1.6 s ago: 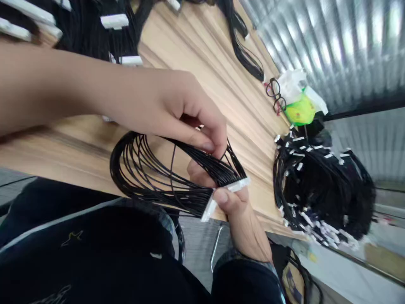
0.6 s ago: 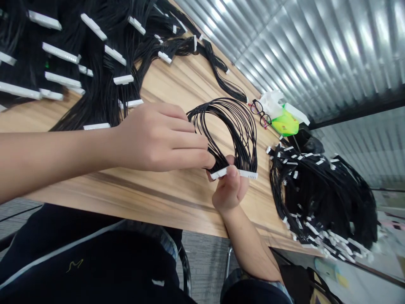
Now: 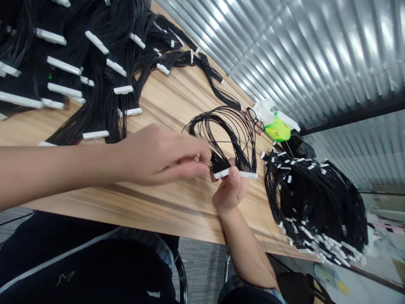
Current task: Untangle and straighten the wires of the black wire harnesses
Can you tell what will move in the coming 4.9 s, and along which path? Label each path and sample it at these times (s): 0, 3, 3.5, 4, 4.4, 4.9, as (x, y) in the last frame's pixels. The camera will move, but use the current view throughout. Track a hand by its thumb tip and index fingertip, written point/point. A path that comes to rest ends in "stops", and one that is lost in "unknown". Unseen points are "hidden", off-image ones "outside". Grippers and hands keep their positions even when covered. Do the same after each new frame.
black wire harness with white connectors: (225, 141) (167, 194) (194, 170) (219, 150) (249, 152) (222, 144)
left hand: (206, 168)/(196, 167) (195, 176)/(195, 176) unknown
right hand: (230, 167)/(216, 176) (199, 197)/(198, 216) (218, 180)/(212, 197) (243, 176)/(231, 179) (272, 179)/(250, 184) (231, 169)/(215, 176)

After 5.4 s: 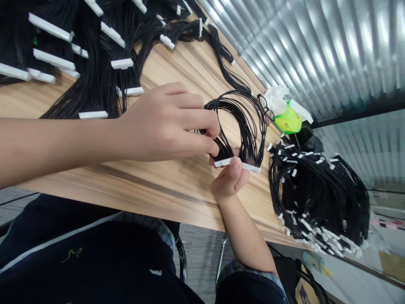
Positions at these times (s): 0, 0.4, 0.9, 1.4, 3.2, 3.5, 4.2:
left hand: (217, 139)/(209, 148) (214, 147)/(210, 156) (208, 152)/(209, 156) (204, 172)/(182, 147) (208, 156)/(211, 152) (204, 162)/(210, 155) (215, 160)/(208, 157)
right hand: (231, 161)/(217, 161) (228, 164)/(214, 165) (229, 161)/(213, 168) (237, 142)/(222, 158) unknown

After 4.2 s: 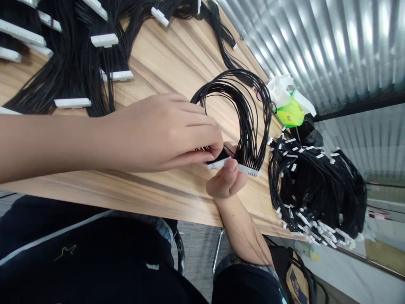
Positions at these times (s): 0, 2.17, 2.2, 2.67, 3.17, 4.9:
black wire harness with white connectors: (234, 120) (226, 123) (226, 124) (234, 120) (230, 118) (235, 119)
right hand: (221, 160)/(204, 159) (225, 159)/(210, 155) (224, 159)/(209, 155) (256, 139)/(224, 140) (239, 155)/(214, 146) unknown

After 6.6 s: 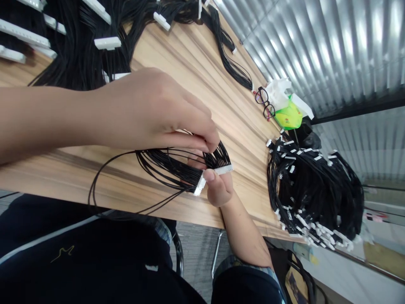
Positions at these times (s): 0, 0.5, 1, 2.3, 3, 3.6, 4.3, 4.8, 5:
black wire harness with white connectors: (180, 167) (183, 167) (228, 124) (230, 123) (225, 130) (234, 125) (230, 128) (232, 121) (228, 120)
left hand: (209, 147)/(210, 150) (207, 140)/(207, 142) (199, 147)/(205, 150) (212, 130)/(203, 137) (184, 116)/(209, 112) (204, 79)/(213, 73) (203, 91)/(175, 104) (208, 111)/(217, 116) (209, 100)/(213, 107)

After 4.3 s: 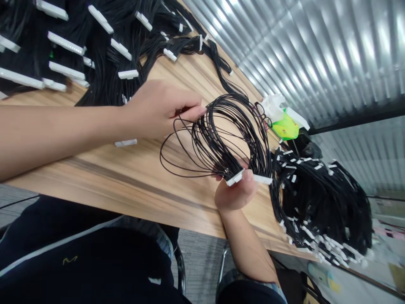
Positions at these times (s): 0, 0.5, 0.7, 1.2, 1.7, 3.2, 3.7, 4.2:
black wire harness with white connectors: (228, 139) (230, 133) (226, 132) (218, 130) (202, 132) (195, 139) (229, 131) (237, 130)
left hand: (204, 109)/(180, 119) (209, 125)/(217, 128) (210, 116)/(213, 122) (215, 122)/(217, 124) (204, 125)/(210, 136) (209, 155)/(210, 164) (211, 124)/(214, 128) (212, 144)/(214, 147)
right hand: (244, 169)/(230, 167) (239, 159)/(228, 168) (235, 158)/(226, 165) (223, 160)/(216, 165) (206, 165)/(197, 177) (204, 180)/(185, 198) (239, 156)/(223, 165) (229, 163)/(215, 164)

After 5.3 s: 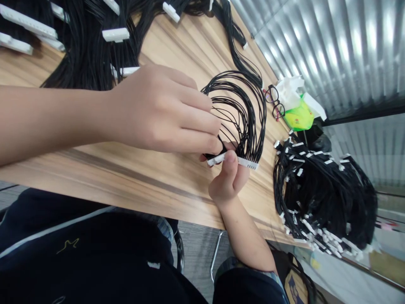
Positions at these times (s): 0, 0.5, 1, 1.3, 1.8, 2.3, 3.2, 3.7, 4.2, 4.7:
black wire harness with white connectors: (235, 121) (229, 122) (240, 115) (243, 118) (242, 122) (262, 123) (251, 122) (236, 122) (226, 130) (200, 156)
left hand: (223, 142)/(200, 141) (216, 147)/(198, 142) (224, 161)/(192, 164) (219, 132)/(206, 129) (221, 113)/(221, 113) (220, 142)/(222, 125) (196, 219)/(208, 219) (213, 112)/(211, 116) (225, 118)/(225, 115) (222, 119)/(219, 120)
right hand: (226, 156)/(209, 151) (224, 149)/(207, 148) (247, 149)/(220, 148) (231, 158)/(218, 147) (225, 160)/(211, 150) (255, 157)/(231, 150) (228, 164)/(221, 156) (221, 167)/(215, 155) (229, 161)/(209, 154) (214, 174)/(197, 165)

